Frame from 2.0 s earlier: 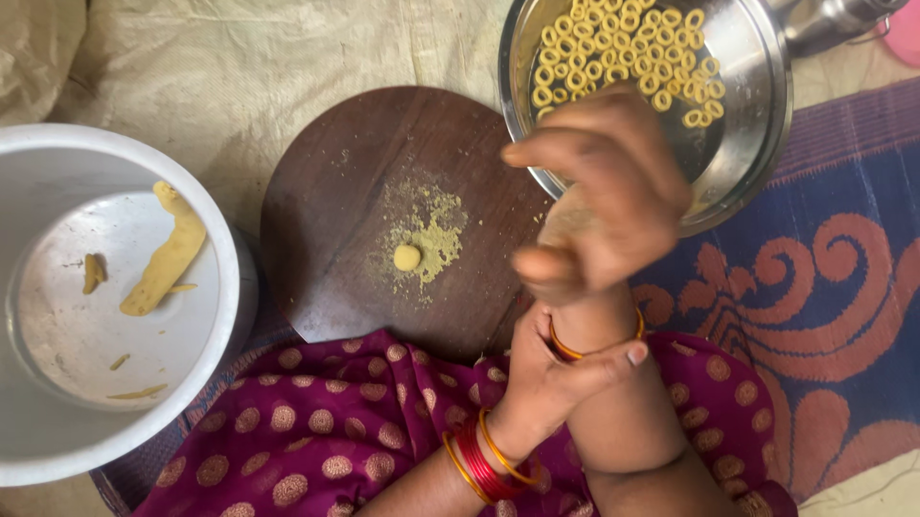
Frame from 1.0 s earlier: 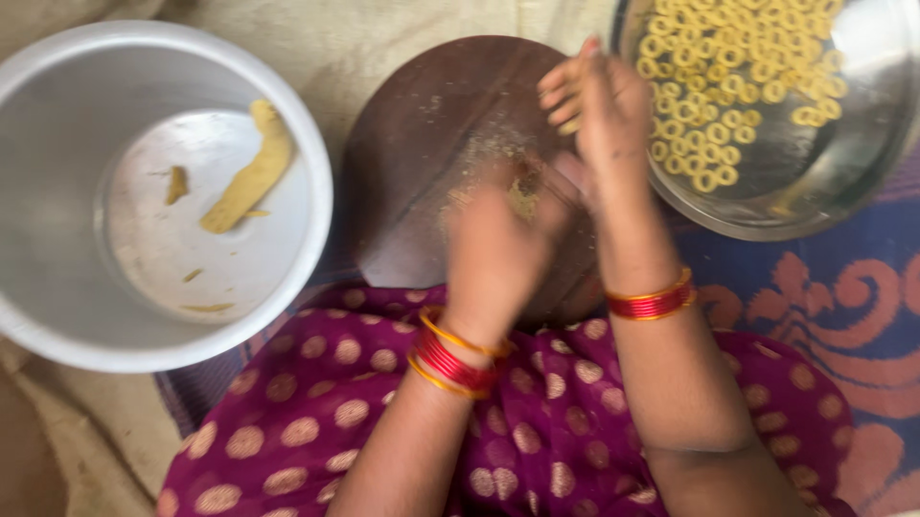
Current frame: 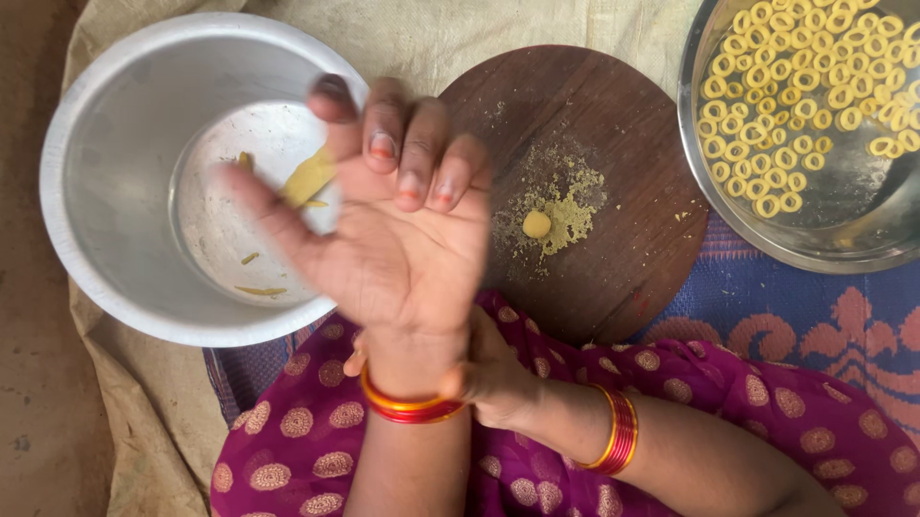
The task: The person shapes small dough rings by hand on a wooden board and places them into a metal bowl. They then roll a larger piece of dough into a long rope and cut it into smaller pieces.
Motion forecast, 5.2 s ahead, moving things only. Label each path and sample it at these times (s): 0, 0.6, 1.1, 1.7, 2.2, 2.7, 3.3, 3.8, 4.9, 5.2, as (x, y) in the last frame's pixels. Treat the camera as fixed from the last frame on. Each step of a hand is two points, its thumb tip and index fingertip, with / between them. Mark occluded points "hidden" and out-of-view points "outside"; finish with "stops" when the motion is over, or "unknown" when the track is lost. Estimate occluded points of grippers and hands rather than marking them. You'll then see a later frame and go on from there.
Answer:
small yellow dough piece: (536, 224) hidden hidden hidden hidden hidden hidden hidden (531, 166) (547, 264)
left hand: (203, 174)/(333, 123) (451, 206)/(431, 223) (589, 368)/(567, 347) (623, 381)/(579, 354) (618, 366)/(576, 356) (574, 353)/(533, 344) (500, 270)/(485, 279) (452, 225)/(423, 244) (453, 202)/(433, 177) (464, 202)/(471, 142)
right hand: (459, 386)/(366, 323) (473, 228)/(503, 175) (522, 178)/(558, 114) (523, 163)/(548, 103) (516, 166)/(537, 107) (519, 272)/(526, 208) (511, 296)/(521, 220) (489, 234)/(521, 156) (490, 107)/(514, 37) (542, 290)/(538, 232)

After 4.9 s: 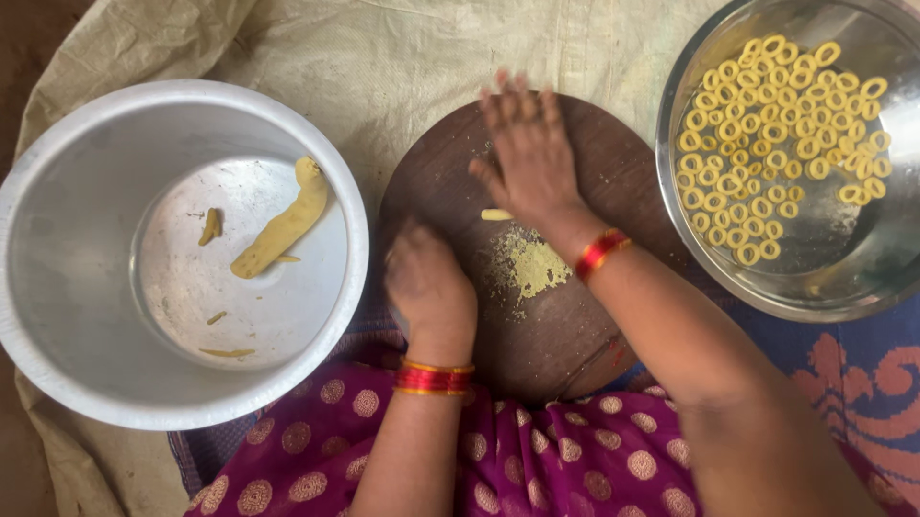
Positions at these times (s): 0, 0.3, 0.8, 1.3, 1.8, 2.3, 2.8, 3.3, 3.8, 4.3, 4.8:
small yellow dough piece: (509, 215) (527, 314) (553, 266) (557, 213) (589, 227) (564, 282) (535, 254) (538, 219) (550, 261) (579, 302) (559, 252)
large aluminium pot: (181, 254) (181, 254) (181, 254) (194, 248) (200, 255) (232, 244) stops
left hand: (431, 252)/(412, 227) (444, 250)/(449, 191) (442, 252)/(439, 164) (353, 240)/(321, 197) (382, 223)/(352, 182) (473, 267)/(461, 183) (475, 223)/(471, 159) (487, 294)/(478, 160) (490, 305)/(472, 163) stops
right hand: (466, 162)/(489, 94) (522, 342)/(517, 283) (493, 310)/(481, 261) (460, 187)/(459, 127) (493, 210)/(487, 157) (574, 306)/(580, 245) (526, 234)/(534, 172) (523, 163)/(536, 104) (546, 226)/(537, 176) (601, 303)/(602, 244) (575, 225)/(581, 164)

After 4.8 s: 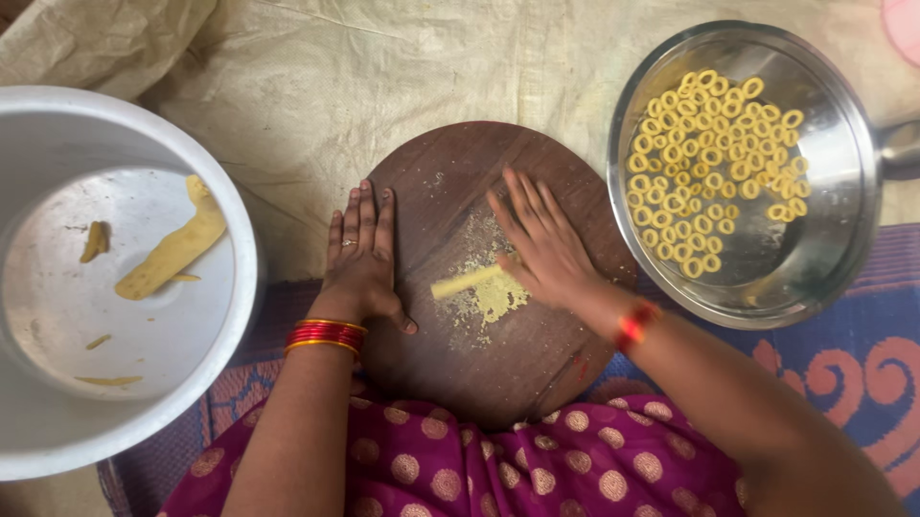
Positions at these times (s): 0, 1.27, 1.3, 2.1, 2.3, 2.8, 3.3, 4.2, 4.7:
small yellow dough piece: (477, 277) (523, 315) (522, 315) (506, 296) (502, 296) (522, 252) (508, 261) (493, 296) (485, 282)
left hand: (407, 333)/(384, 188) (410, 335)/(389, 190) (410, 335)/(389, 190) (408, 336)/(390, 189) (412, 328)/(388, 191) (390, 200)/(369, 158) (385, 186)/(365, 154) (344, 164)/(345, 147) (354, 167)/(342, 145)
right hand: (493, 250)/(495, 188) (491, 359)/(485, 339) (489, 358)/(483, 339) (551, 303)/(553, 296) (562, 298)/(557, 271) (419, 184)/(455, 125) (402, 207)/(438, 147) (378, 339)/(402, 264) (371, 289)/(394, 224)

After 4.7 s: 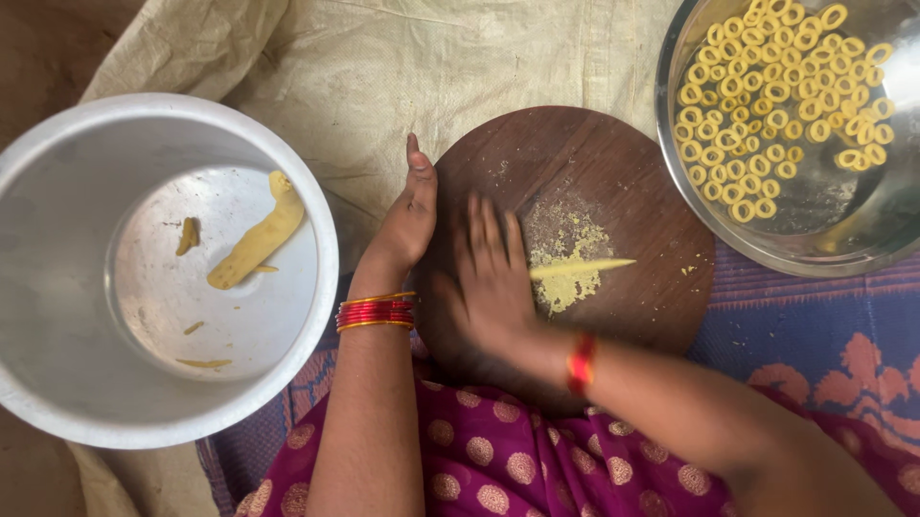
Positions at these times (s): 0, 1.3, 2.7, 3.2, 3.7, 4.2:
small yellow dough piece: (555, 270) (545, 248) (546, 235) (576, 308) (565, 303) (560, 262)
left hand: (424, 156)/(407, 136) (458, 202)/(445, 182) (455, 213)/(448, 180) (459, 196)/(443, 174) (447, 166)/(426, 145) (435, 153)/(393, 132)
right hand: (439, 278)/(460, 213) (471, 223)/(494, 154) (556, 194)/(565, 133) (500, 354)/(492, 287) (477, 347)/(483, 273) (449, 272)/(459, 198)

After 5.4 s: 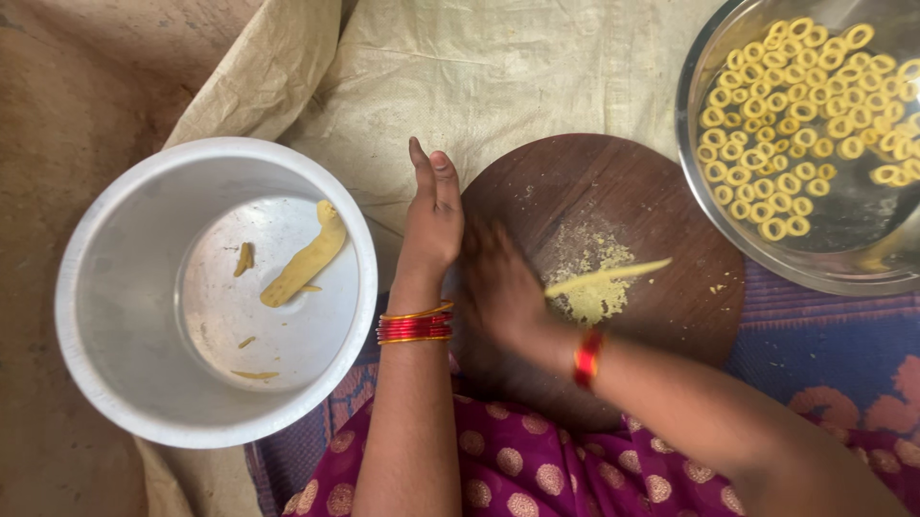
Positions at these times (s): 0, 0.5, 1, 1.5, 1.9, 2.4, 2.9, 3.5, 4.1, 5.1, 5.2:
small yellow dough piece: (569, 284) (566, 300) (573, 318) (569, 249) (585, 299) (600, 319) (589, 264) (597, 290) (598, 294) (597, 305) (600, 313)
left hand: (442, 156)/(409, 141) (485, 178)/(447, 162) (488, 179)/(444, 157) (490, 183)/(443, 160) (484, 177)/(443, 159) (492, 186)/(447, 164) (500, 190)/(445, 162) (499, 192)/(447, 165) (492, 181)/(441, 160) (492, 169)/(441, 147) (495, 163)/(445, 139)
right hand: (461, 290)/(464, 236) (512, 310)/(512, 252) (536, 358)/(532, 295) (555, 206)/(572, 145) (596, 287)/(590, 234) (621, 334)/(619, 276) (600, 243)/(608, 183) (519, 272)/(524, 214) (519, 298)/(521, 235) (512, 326)/(509, 263) (520, 355)/(514, 294)

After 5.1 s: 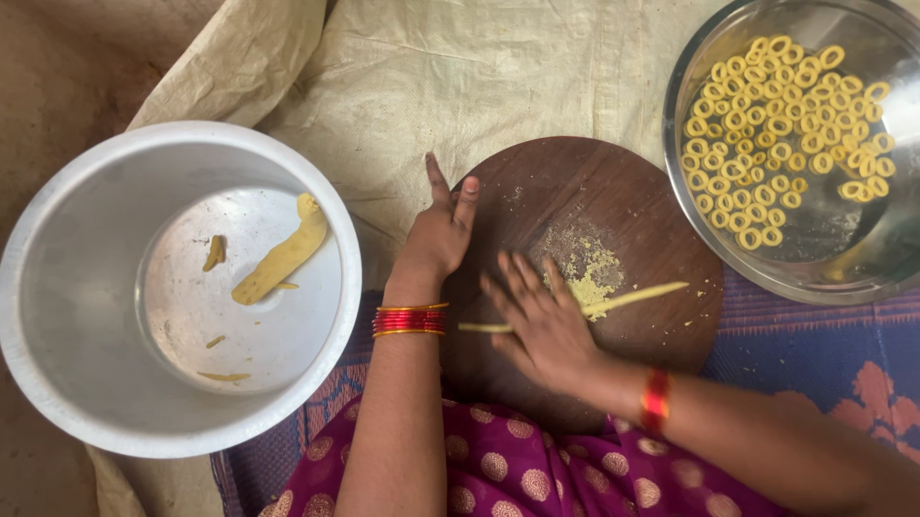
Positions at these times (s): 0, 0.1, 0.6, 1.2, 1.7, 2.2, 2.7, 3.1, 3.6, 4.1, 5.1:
small yellow dough piece: (575, 313) (578, 321) (569, 265) (561, 268) (563, 343) (570, 325) (575, 285) (586, 342) (589, 326) (593, 271) (608, 337)
left hand: (472, 177)/(422, 154) (474, 171)/(426, 147) (464, 163)/(416, 141) (455, 153)/(406, 126) (480, 177)/(430, 166) (491, 186)/(428, 169) (468, 238)/(467, 171) (463, 232)/(473, 169) (458, 231)/(464, 166) (472, 244)/(453, 163) (473, 248)/(451, 164)
right hand: (492, 333)/(489, 271) (499, 363)/(493, 301) (462, 238)/(475, 175) (438, 259)/(443, 197) (534, 366)/(539, 304) (540, 331)/(550, 265) (534, 254)/(545, 192) (609, 354)/(613, 293) (618, 334)/(631, 269) (609, 239)/(625, 177) (655, 348)/(669, 270)

